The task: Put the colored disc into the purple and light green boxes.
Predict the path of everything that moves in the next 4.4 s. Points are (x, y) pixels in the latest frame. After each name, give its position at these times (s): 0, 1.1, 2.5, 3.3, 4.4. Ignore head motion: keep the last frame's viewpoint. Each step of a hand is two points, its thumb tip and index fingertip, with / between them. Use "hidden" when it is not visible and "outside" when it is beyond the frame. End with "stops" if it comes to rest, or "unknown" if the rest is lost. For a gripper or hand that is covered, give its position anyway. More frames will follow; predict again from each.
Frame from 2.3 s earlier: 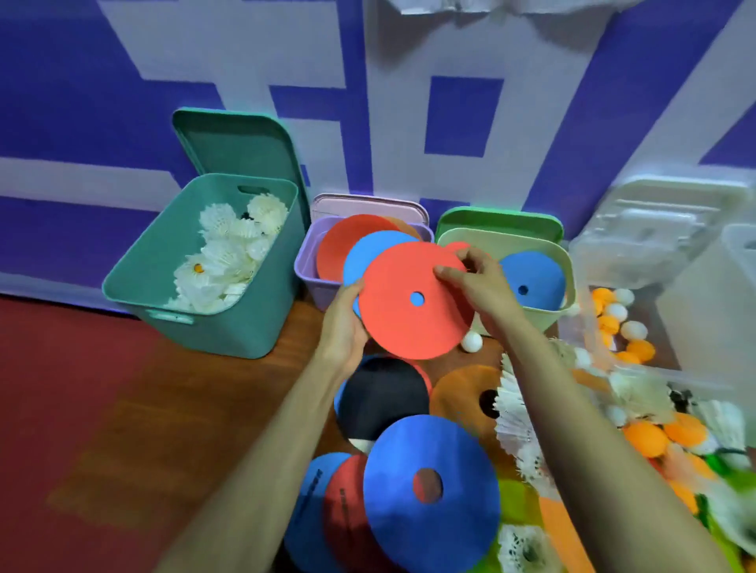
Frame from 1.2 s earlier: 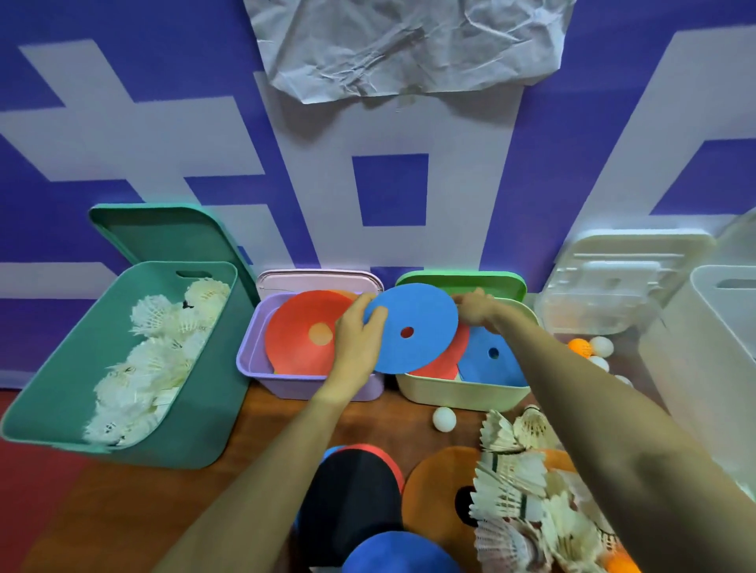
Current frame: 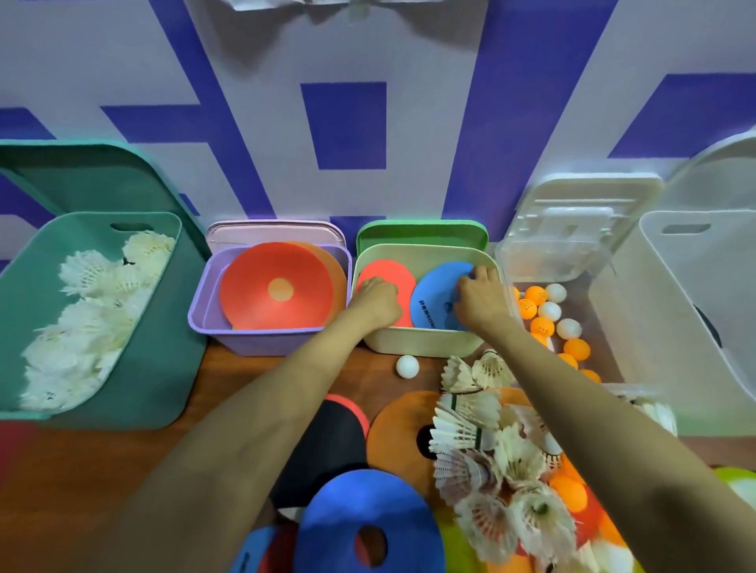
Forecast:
large blue cone disc: (369, 532) (369, 532) (269, 262) (290, 283) (290, 283)
black table tennis paddle: (324, 455) (324, 455) (324, 455) (317, 461) (296, 414)
left hand: (387, 304)/(391, 291) (275, 479)/(264, 472) (210, 271)/(207, 245) (270, 439)/(256, 415) (262, 437)/(258, 423)
right hand: (457, 295)/(464, 283) (321, 433)/(333, 397) (306, 237)/(299, 228) (331, 412)/(327, 393) (303, 379)/(320, 369)

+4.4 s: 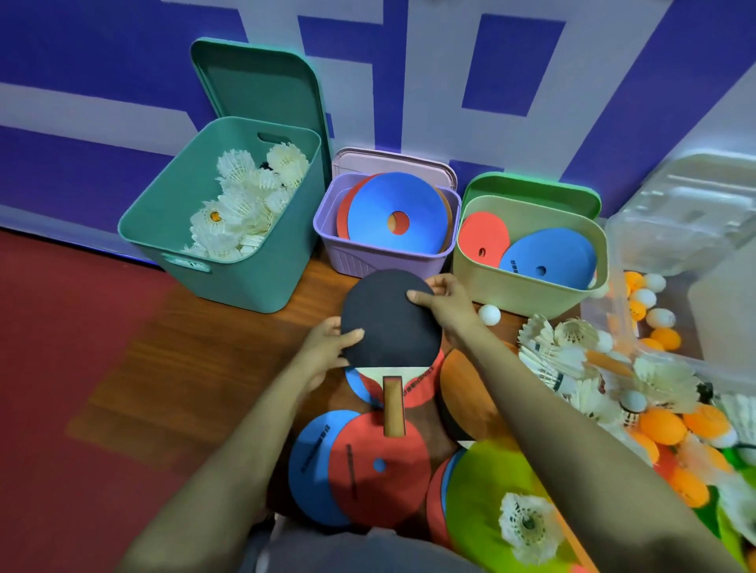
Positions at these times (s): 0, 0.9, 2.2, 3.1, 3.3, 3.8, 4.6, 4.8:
black table tennis paddle: (391, 323) (425, 303) outside outside stops
red flat disc: (416, 385) (416, 385) (416, 385) (416, 385) (416, 385) (392, 365) (394, 326) (419, 284)
blue flat disc: (358, 385) (358, 385) (358, 385) (358, 385) (358, 385) (358, 385) (370, 304) (372, 291)
left hand: (361, 332)/(356, 323) (392, 314)/(391, 313) outside (598, 272)/(603, 255) (440, 301)/(440, 284) (347, 380)/(327, 353) (354, 324)/(361, 317) (377, 274)/(385, 264)
right hand: (407, 292)/(423, 287) (454, 358)/(462, 299) outside (654, 284)/(653, 256) (493, 316)/(485, 288) (390, 366)/(410, 326) (421, 313)/(425, 303) (445, 270)/(453, 263)

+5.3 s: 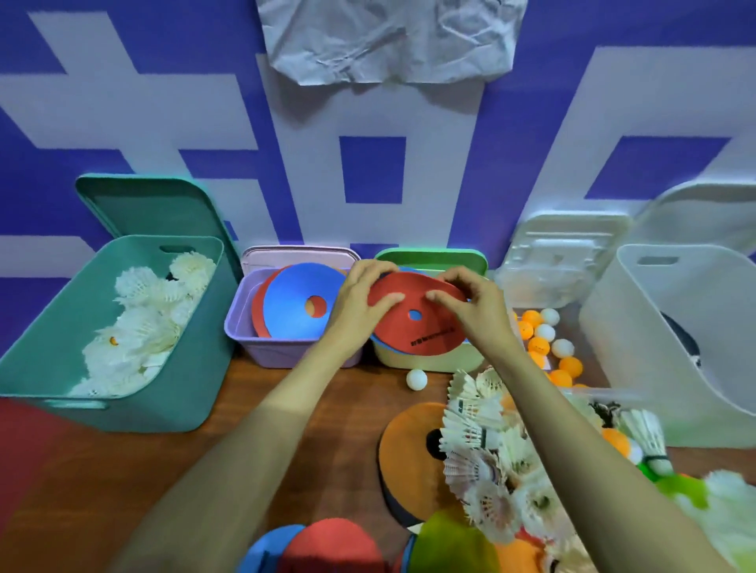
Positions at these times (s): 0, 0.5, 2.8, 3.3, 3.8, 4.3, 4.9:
red flat disc: (416, 314) (391, 266) (390, 311) (390, 311) hidden hidden hidden
blue flat disc: (408, 272) (462, 275) (452, 323) (452, 323) hidden hidden hidden
red flat disc: (332, 548) (332, 548) outside (352, 395) (416, 289) (403, 309) (408, 312)
blue flat disc: (267, 551) hidden outside (348, 428) (467, 305) (455, 315) (448, 320)
left hand: (400, 293)/(397, 273) (378, 250)/(373, 247) (271, 570)/(256, 538) (323, 367)/(332, 372) (388, 265)/(389, 255) (392, 282)/(398, 276) (393, 301)/(393, 270)
right hand: (427, 293)/(433, 288) (476, 253)/(466, 250) (320, 525)/(321, 501) (355, 377)/(359, 377) (491, 273)/(474, 263) (471, 286)/(455, 279) (457, 317)/(451, 308)

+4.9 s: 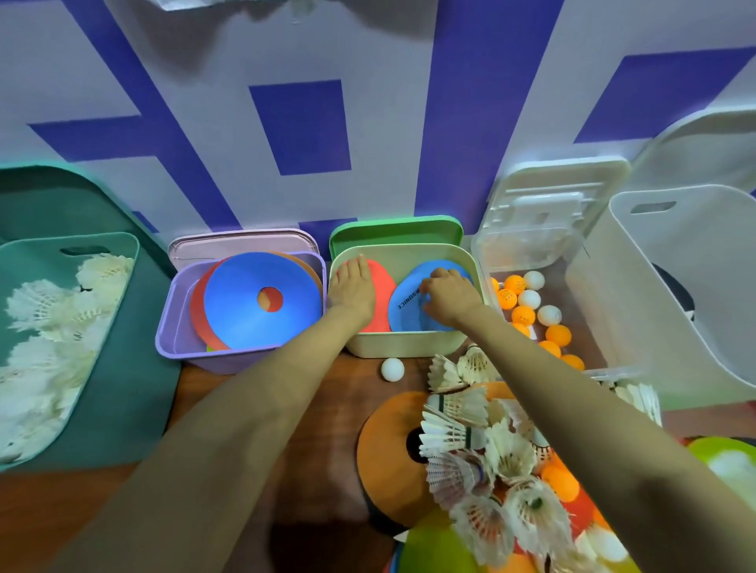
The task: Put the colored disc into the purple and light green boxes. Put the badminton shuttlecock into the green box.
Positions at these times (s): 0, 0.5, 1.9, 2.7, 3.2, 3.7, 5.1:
red flat disc: (377, 295) (362, 289) stops
white feather shuttlecock: (448, 435) (448, 435) outside outside outside outside outside
white feather shuttlecock: (462, 405) (458, 394) (78, 297) (41, 300) (30, 322) (46, 313) (46, 313)
white shuttlecock with blue band: (457, 476) (457, 476) hidden hidden hidden hidden (456, 452)
left hand: (358, 287)/(354, 250) (438, 390)/(428, 371) outside outside outside (181, 346)/(185, 318) (449, 416)/(452, 419)
right hand: (432, 297)/(425, 286) (462, 377)/(461, 357) (70, 322)/(73, 295) (25, 297)/(30, 277) (25, 319)/(27, 299) (215, 331)/(210, 311) (554, 422)/(549, 410)

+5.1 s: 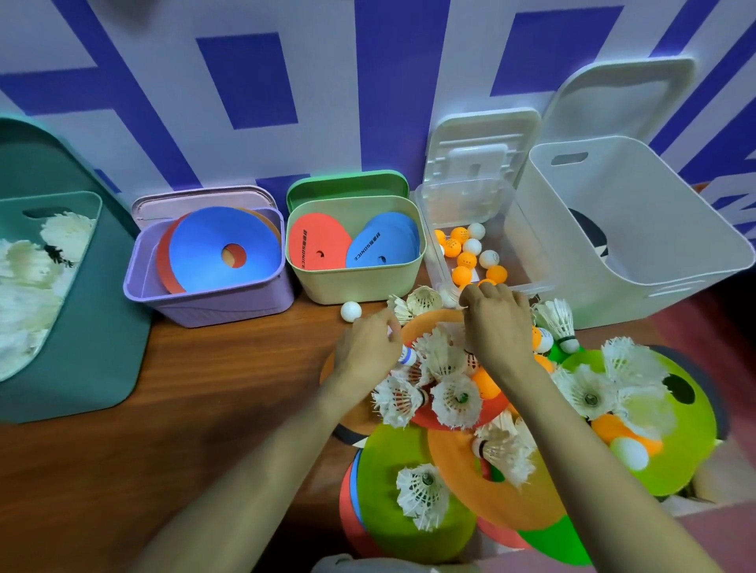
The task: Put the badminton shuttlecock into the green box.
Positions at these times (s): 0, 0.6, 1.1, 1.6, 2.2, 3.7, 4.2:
white shuttlecock with blue band: (399, 356) (402, 363) (374, 356) (300, 324) outside hidden hidden
white shuttlecock: (439, 352) (439, 352) (411, 367) (344, 315) outside hidden hidden
white shuttlecock: (398, 399) (398, 399) (398, 399) (398, 399) (398, 399) (398, 399) (419, 369)
left hand: (391, 324)/(395, 329) (397, 332)/(400, 334) (368, 335)/(375, 333) (290, 312)/(298, 306) outside (398, 344)/(399, 342) (396, 364)/(409, 357)
right hand: (481, 328)/(476, 316) (483, 353)/(487, 342) (405, 351)/(410, 341) (352, 294)/(350, 293) outside (425, 325)/(423, 311) (429, 385)/(435, 365)

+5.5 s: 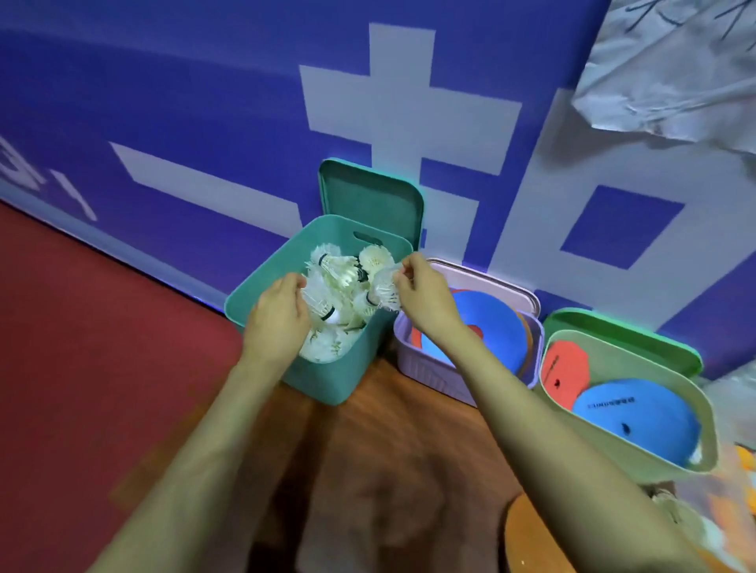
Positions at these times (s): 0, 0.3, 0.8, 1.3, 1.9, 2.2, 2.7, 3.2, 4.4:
white shuttlecock: (319, 300) (313, 303) (326, 323) (333, 331) hidden hidden hidden hidden hidden
white shuttlecock: (384, 288) (359, 295) (350, 307) (357, 312) hidden hidden hidden hidden hidden
white shuttlecock: outside outside outside outside outside outside outside (559, 457) (285, 279)
white feather shuttlecock: hidden hidden hidden hidden outside outside outside (613, 447) (351, 223)
left hand: (293, 294)/(300, 282) (299, 315)/(313, 312) (305, 324)/(328, 306) (328, 321)/(336, 315) (623, 520)/(627, 495) outside (614, 568)/outside (517, 423)/(521, 422) (293, 293)/(308, 293)
right hand: (398, 271)/(398, 274) (372, 282)/(371, 281) (354, 282)/(360, 286) (366, 316)/(365, 310) (701, 547)/(700, 528) outside outside (632, 472)/(627, 462) (365, 239)/(358, 238)

